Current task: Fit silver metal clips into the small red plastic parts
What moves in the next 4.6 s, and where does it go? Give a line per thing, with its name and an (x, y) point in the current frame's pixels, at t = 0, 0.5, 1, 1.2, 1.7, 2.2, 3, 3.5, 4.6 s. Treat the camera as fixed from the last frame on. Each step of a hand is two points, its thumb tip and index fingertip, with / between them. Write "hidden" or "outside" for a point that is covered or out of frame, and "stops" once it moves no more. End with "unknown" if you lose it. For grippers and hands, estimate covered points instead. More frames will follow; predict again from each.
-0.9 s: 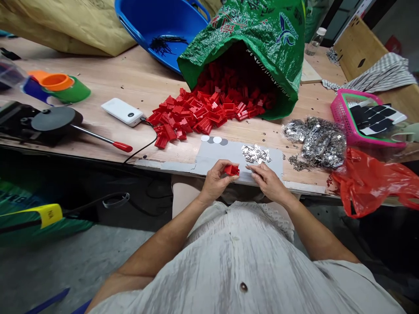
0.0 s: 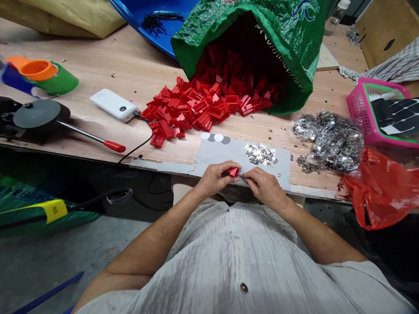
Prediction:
small red plastic part: (233, 172) (232, 173) (239, 185) (240, 187) (239, 193) hidden hidden hidden hidden
small red plastic part: hidden hidden hidden hidden hidden hidden (256, 113) (249, 129) (242, 189)
left hand: (238, 180)/(242, 170) (239, 181)/(240, 171) (235, 174)/(234, 181) (234, 174)/(238, 180) (236, 185)/(235, 190) (233, 193)/(232, 188) (224, 194)/(226, 187) (232, 195)/(231, 193) (240, 193)/(237, 179)
right hand: (247, 179)/(242, 179) (246, 180)/(241, 177) (249, 192)/(240, 177) (248, 194)/(239, 181) (256, 186)/(245, 179) (261, 150)/(258, 144) (256, 113)/(256, 108) (254, 129)/(251, 130) (293, 160)/(292, 160)

